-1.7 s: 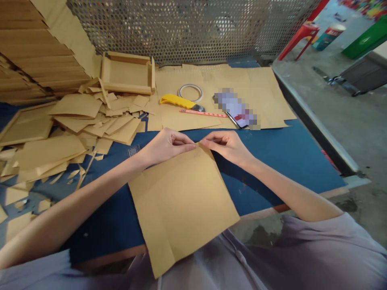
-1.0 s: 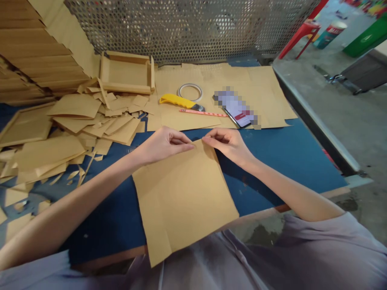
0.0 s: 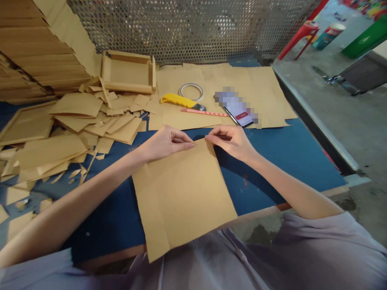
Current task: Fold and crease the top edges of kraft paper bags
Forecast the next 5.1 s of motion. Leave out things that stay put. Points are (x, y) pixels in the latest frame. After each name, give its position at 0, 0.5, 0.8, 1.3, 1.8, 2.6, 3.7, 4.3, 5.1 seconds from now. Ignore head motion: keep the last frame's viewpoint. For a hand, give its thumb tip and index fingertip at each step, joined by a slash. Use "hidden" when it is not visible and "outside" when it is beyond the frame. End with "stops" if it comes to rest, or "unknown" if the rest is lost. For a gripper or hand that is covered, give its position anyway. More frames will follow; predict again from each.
square kraft paper bag: (184, 196) (194, 186) (198, 197) (198, 200) (198, 197) (195, 195) (198, 199) (200, 197) (206, 196)
left hand: (196, 148)/(196, 150) (191, 147)/(189, 147) (199, 154)/(196, 154) (197, 154)/(195, 155) (176, 159)/(176, 153) (177, 154)/(179, 145) (183, 156)/(184, 151) (185, 154)/(183, 154) (179, 159)/(178, 152)
right hand: (205, 139)/(207, 142) (212, 131)/(214, 134) (205, 148)/(203, 147) (203, 148)/(205, 151) (202, 147)/(204, 150) (205, 145)/(206, 148) (189, 153)/(188, 154) (195, 155)/(195, 154) (197, 152)/(196, 154)

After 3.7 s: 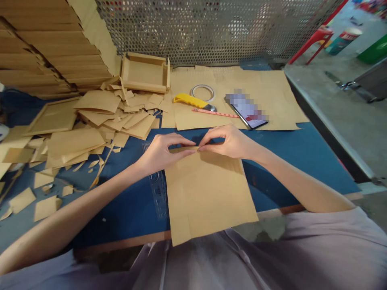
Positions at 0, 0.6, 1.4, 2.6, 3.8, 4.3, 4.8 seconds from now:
square kraft paper bag: (209, 193) (210, 192) (215, 192) (217, 196) (220, 197) (221, 199) (222, 203)
left hand: (195, 152)/(196, 147) (197, 150)/(194, 150) (191, 155)/(189, 148) (192, 155)/(191, 153) (191, 150)/(191, 151) (194, 151)/(192, 154) (196, 155)/(194, 157)
right hand: (200, 149)/(199, 151) (206, 151)/(206, 152) (208, 149)/(206, 151) (203, 153)/(202, 155) (202, 155)/(202, 156) (201, 156)/(203, 159) (199, 154)/(198, 159)

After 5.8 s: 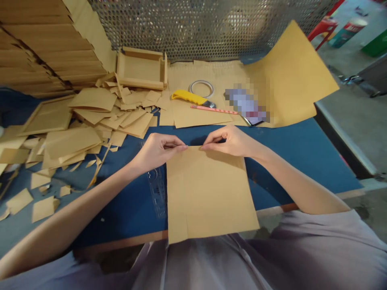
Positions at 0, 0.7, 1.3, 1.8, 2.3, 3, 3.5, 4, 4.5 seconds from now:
square kraft paper bag: (210, 192) (204, 194) (201, 189) (204, 193) (209, 196) (220, 192) (218, 190) (220, 185) (221, 187)
left hand: (189, 148)/(186, 152) (190, 150)/(187, 152) (187, 149)/(185, 150) (190, 152)/(187, 154) (190, 155)/(186, 159) (179, 162)/(176, 163) (178, 161)/(173, 165) (178, 163)/(171, 167) (177, 183)/(191, 164)
right hand: (202, 150)/(203, 153) (204, 150)/(207, 154) (212, 144)/(210, 148) (208, 146)/(205, 147) (213, 143)/(218, 147) (224, 141)/(225, 145) (227, 136)/(230, 140) (225, 130)/(225, 133) (199, 161)/(183, 148)

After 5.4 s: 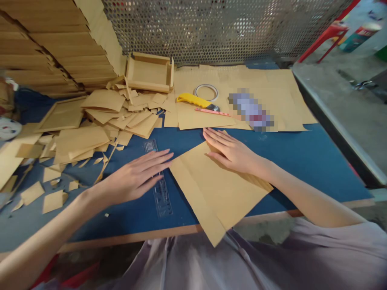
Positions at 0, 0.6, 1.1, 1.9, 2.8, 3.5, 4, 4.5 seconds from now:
square kraft paper bag: (219, 184) (218, 182) (216, 183) (220, 184) (212, 191) (212, 190) (213, 189) (220, 188)
clear plastic stencil ruler: (158, 179) (163, 175) (173, 159) (236, 159) (242, 156) (250, 160) (265, 155) (244, 157)
left hand: (158, 179)/(176, 163) (141, 172)/(163, 168) (153, 147)/(175, 144) (210, 148)/(225, 137) (205, 164)/(209, 156) (204, 164)/(210, 154) (204, 163)/(211, 152) (210, 143)/(219, 138)
right hand: (209, 154)/(202, 134) (211, 150)/(209, 132) (214, 149)/(210, 136) (223, 133)/(217, 129) (219, 135)/(228, 147) (229, 139)/(245, 147) (239, 129)/(249, 142) (222, 138)/(218, 141)

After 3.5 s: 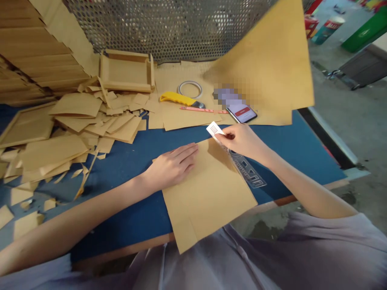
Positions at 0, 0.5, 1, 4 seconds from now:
square kraft paper bag: (203, 192) (204, 190) (210, 188) (207, 186)
clear plastic stencil ruler: (237, 156) (251, 150) (231, 154) (162, 193)
left hand: (194, 164)/(199, 154) (193, 164)/(199, 151) (197, 143)/(206, 137) (147, 167)/(165, 178)
right hand: (217, 137)/(233, 143) (225, 126)/(235, 138) (209, 136)/(206, 140) (214, 134)/(214, 141)

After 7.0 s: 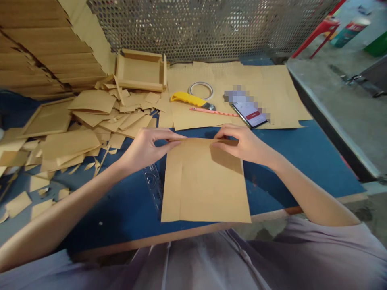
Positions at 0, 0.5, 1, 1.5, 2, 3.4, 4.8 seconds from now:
square kraft paper bag: (206, 180) (205, 196) (206, 198) (205, 194) (199, 174) (198, 186) (192, 192)
left hand: (182, 142)/(186, 141) (182, 166)/(199, 166) (182, 169)/(202, 171) (190, 155)/(194, 157) (174, 130)/(172, 130) (183, 143)/(175, 149) (183, 154)/(190, 131)
right hand: (213, 145)/(215, 146) (211, 164)/(206, 162) (207, 176)/(211, 173) (207, 157)/(206, 156) (219, 135)/(217, 133) (226, 122)/(216, 134) (219, 141)/(209, 150)

